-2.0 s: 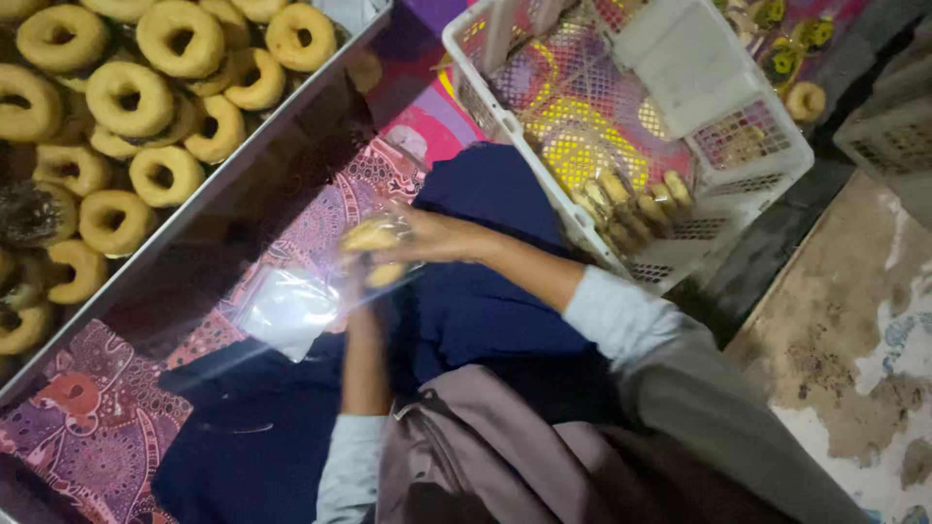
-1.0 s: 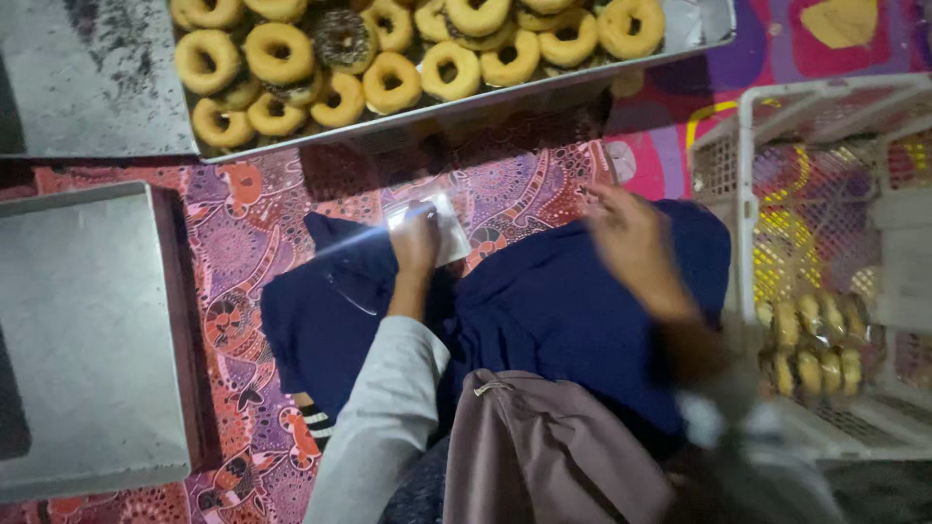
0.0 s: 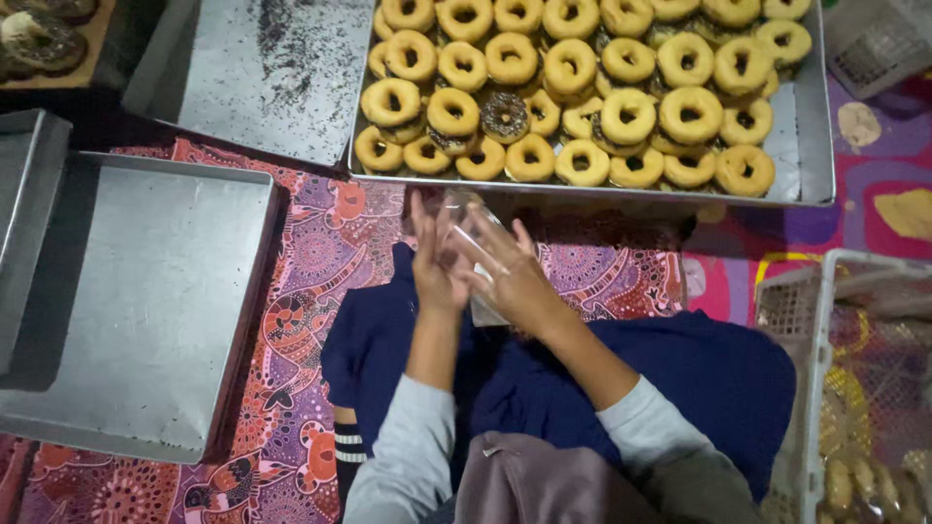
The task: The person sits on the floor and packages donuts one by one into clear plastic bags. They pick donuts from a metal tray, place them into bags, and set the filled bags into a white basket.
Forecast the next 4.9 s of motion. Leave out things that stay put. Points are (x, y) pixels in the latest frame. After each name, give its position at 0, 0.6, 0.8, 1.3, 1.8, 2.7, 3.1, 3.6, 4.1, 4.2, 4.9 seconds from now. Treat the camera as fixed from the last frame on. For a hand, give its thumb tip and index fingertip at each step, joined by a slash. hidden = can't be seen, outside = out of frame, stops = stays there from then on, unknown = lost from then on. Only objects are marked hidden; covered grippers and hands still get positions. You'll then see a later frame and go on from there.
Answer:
chocolate sprinkle donut: (504, 115) (516, 157) (452, 203) (450, 226) (412, 356) (401, 358) (419, 380) (405, 367) (412, 352) (449, 329) (579, 296)
clear plastic bag: (475, 245) (420, 185) (442, 197) (443, 231) (406, 356) (402, 354) (416, 376) (396, 358) (411, 353) (446, 329) (579, 296)
left hand: (444, 230)/(430, 201) (387, 169)/(394, 162) (395, 181)/(401, 158) (469, 284)/(430, 244) (379, 348)/(390, 340) (402, 376)/(383, 360) (386, 358)/(397, 353) (352, 361)/(362, 359) (381, 370)/(385, 371) (422, 343)/(424, 343) (494, 261)/(481, 243)
right hand: (470, 274)/(465, 230) (488, 179)/(515, 127) (458, 234)/(469, 178) (470, 261)/(471, 210) (421, 340)/(423, 330) (434, 377)/(424, 343) (438, 333)/(420, 340) (419, 305)/(427, 327) (441, 325)/(450, 328) (471, 299)/(474, 299) (501, 252)/(508, 241)

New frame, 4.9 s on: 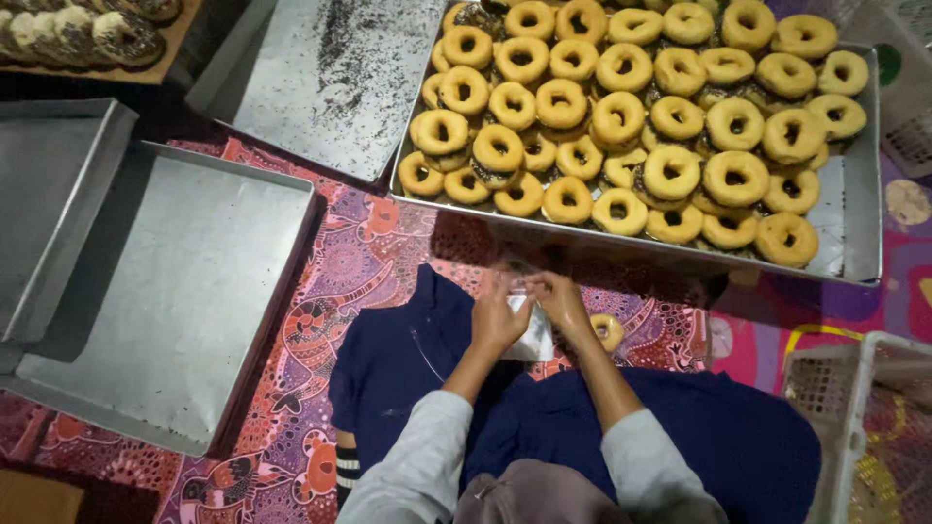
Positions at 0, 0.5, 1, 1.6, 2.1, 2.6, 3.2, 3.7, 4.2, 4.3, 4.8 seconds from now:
chocolate sprinkle donut: (498, 147) (498, 147) (498, 148) (430, 249) (406, 364) (400, 429) (425, 410) (442, 437) (423, 393) (435, 382) (592, 339)
clear plastic bag: (524, 287) (499, 272) (415, 228) (415, 245) (404, 362) (397, 423) (425, 406) (444, 428) (427, 394) (436, 381) (594, 340)
left hand: (521, 296)/(511, 277) (498, 292)/(475, 265) (378, 217)/(387, 210) (382, 244)/(419, 218) (384, 372)/(387, 361) (385, 390)/(392, 381) (391, 413)/(377, 388) (423, 411)/(431, 408) (393, 404)/(398, 412) (415, 397)/(416, 402) (512, 320)/(514, 314)
right hand: (528, 288)/(536, 278) (503, 293)/(506, 251) (483, 140)/(527, 120) (425, 269)/(451, 232) (428, 371)/(438, 333) (398, 410)/(385, 391) (441, 420)/(427, 382) (466, 389)/(445, 377) (462, 373)/(470, 381) (479, 364)/(481, 363) (615, 317)/(630, 302)

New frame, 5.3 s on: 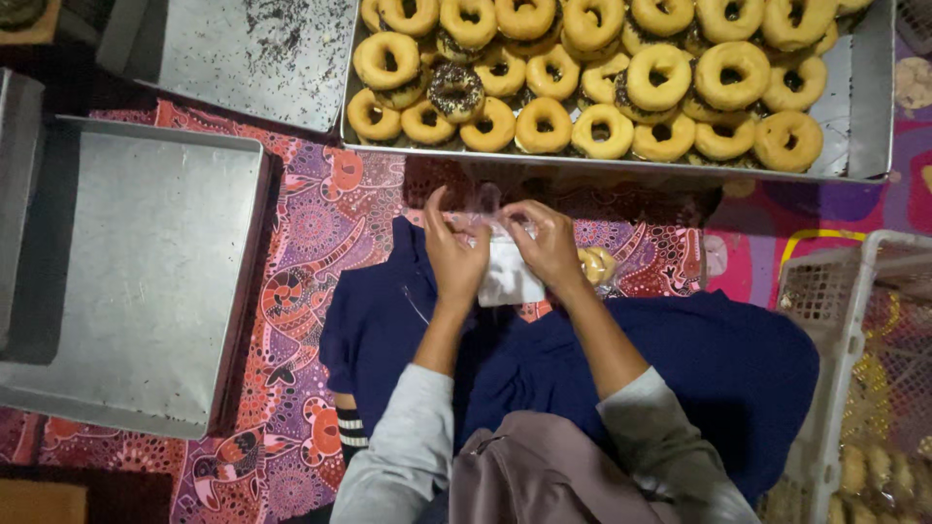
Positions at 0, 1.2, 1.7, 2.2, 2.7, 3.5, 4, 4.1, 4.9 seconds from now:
chocolate sprinkle donut: (456, 92) (450, 156) (426, 173) (404, 305) (397, 351) (401, 308) (399, 334) (397, 321) (391, 329)
clear plastic bag: (484, 233) (378, 187) (423, 168) (404, 298) (398, 344) (401, 304) (400, 330) (399, 315) (393, 317)
pack of clear plastic bags: hidden hidden hidden hidden hidden outside outside outside (441, 232)
left hand: (481, 221)/(452, 193) (333, 178)/(350, 165) (417, 210)/(409, 174) (372, 304)/(381, 292) (379, 315)/(387, 307) (356, 296)/(367, 292) (364, 317)/(378, 315) (366, 311)/(380, 311) (372, 322)/(374, 304)
right hand: (509, 220)/(507, 209) (447, 180)/(463, 134) (423, 215)/(447, 152) (416, 307)/(414, 287) (386, 333)/(363, 315) outside unknown

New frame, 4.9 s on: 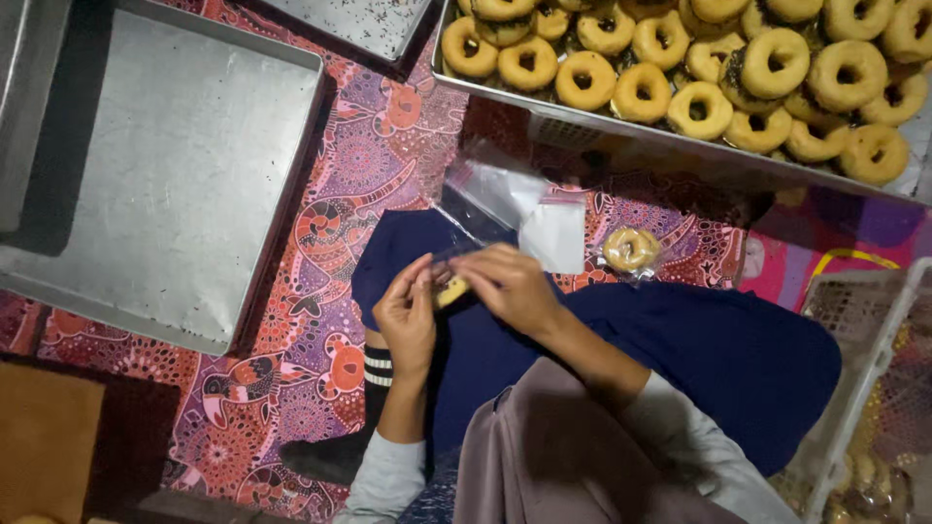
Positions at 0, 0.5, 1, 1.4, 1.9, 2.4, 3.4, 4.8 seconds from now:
chocolate sprinkle donut: (638, 249) (638, 249) (638, 249) (638, 249) (638, 249) (638, 249) (648, 254) outside
clear plastic bag: (639, 252) (639, 252) (639, 252) (639, 252) (639, 252) (639, 252) (651, 254) outside
chocolate sprinkle donut: (625, 249) (625, 249) (625, 249) (625, 249) (625, 249) (625, 249) (639, 250) outside
clear plastic bag: (625, 252) (625, 252) (625, 252) (625, 252) (625, 252) (625, 252) (637, 250) outside
chocolate sprinkle donut: (450, 285) (460, 324) (439, 320) (456, 326) (448, 312) (590, 281) (624, 242) outside
clear plastic bag: (451, 274) (457, 312) (442, 311) (453, 314) (449, 311) (590, 281) (625, 243) outside
left hand: (425, 275)/(428, 257) (440, 306)/(445, 294) (420, 314)/(410, 287) (407, 307)/(423, 301) (425, 327)/(427, 339) (568, 292)/(565, 296) (631, 238)/(629, 232) (718, 295)/(712, 282)
right hand: (466, 282)/(462, 271) (454, 295)/(436, 265) (469, 315)/(458, 291) (480, 283)/(461, 290) (488, 299)/(495, 307) (605, 266)/(603, 257) (695, 228)/(676, 234) outside

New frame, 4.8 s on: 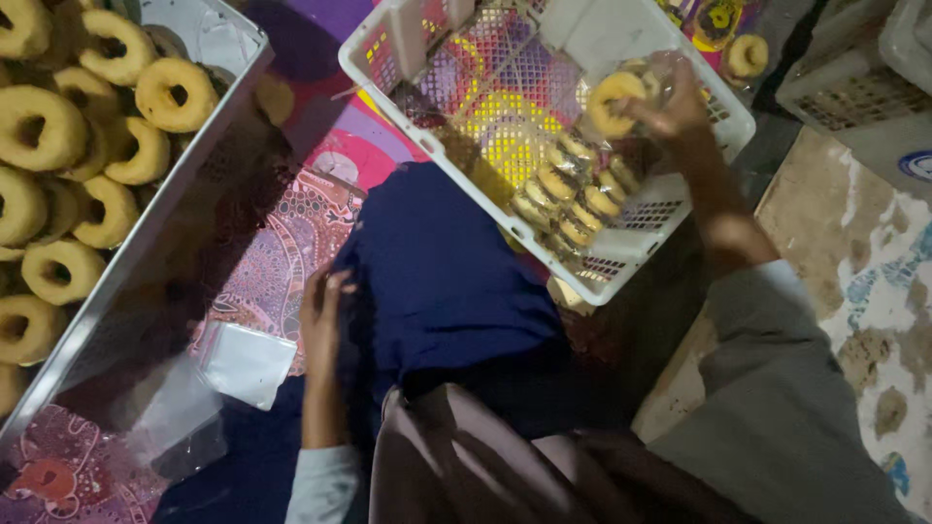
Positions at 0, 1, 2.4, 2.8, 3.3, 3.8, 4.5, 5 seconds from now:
chocolate sprinkle donut: (38, 130) (38, 130) (38, 130) (38, 130) (47, 161) (126, 406) outside outside
clear plastic bag: hidden (229, 356) (112, 494) (53, 517) (15, 501) outside outside outside
left hand: (333, 279)/(331, 263) (221, 353)/(204, 348) (157, 455)/(110, 462) (141, 481)/(50, 516) outside/(5, 472) outside outside outside
right hand: (618, 107)/(635, 67) (574, 183)/(567, 180) (168, 447)/(148, 432) (138, 469)/(64, 457) outside outside outside outside

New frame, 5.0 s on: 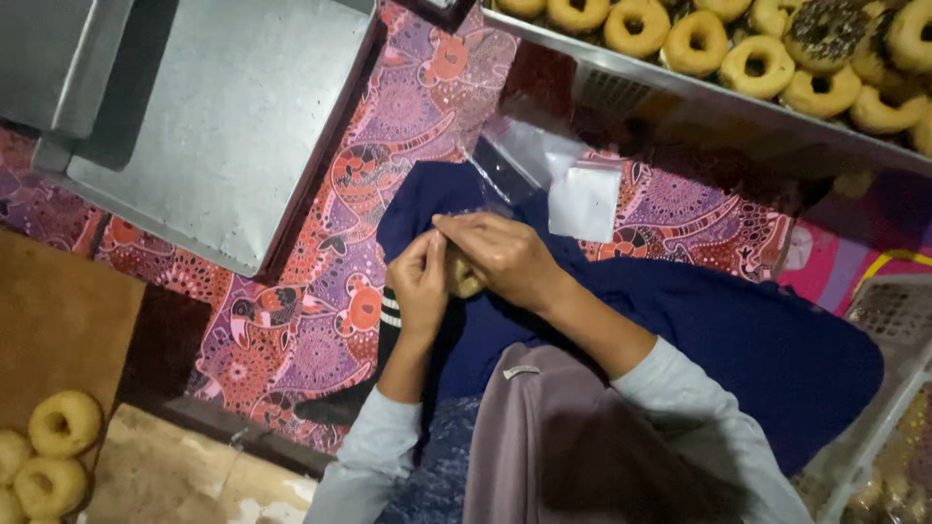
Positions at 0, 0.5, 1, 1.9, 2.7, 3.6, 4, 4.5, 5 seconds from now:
chocolate sprinkle donut: (465, 274) (476, 263) (476, 265) (441, 217) (665, 204) stops
clear plastic bag: (465, 265) (480, 253) (475, 251) (443, 215) (665, 204) stops
chocolate sprinkle donut: (824, 32) (824, 32) (824, 32) (824, 32) (824, 32) (824, 32) (824, 32) (827, 18) (555, 111)
clear plastic bag: hidden hidden hidden hidden (587, 193) (613, 179) (628, 190) (529, 119) (535, 98)
left hand: (440, 239)/(449, 234) (450, 248)/(455, 236) (444, 239)/(451, 228) (399, 244)/(408, 256) (572, 180)/(574, 170) (593, 162)/(591, 140) (617, 160)/(612, 117) (493, 89)/(522, 93) (506, 93)/(552, 66)
right hand: (464, 255)/(450, 229) (503, 249)/(503, 229) (530, 241)/(526, 216) (484, 218)/(485, 221) (718, 183)/(718, 179) (644, 199)/(647, 175) (620, 217)/(619, 186) (770, 59)/(855, 6) (544, 150)/(583, 81)

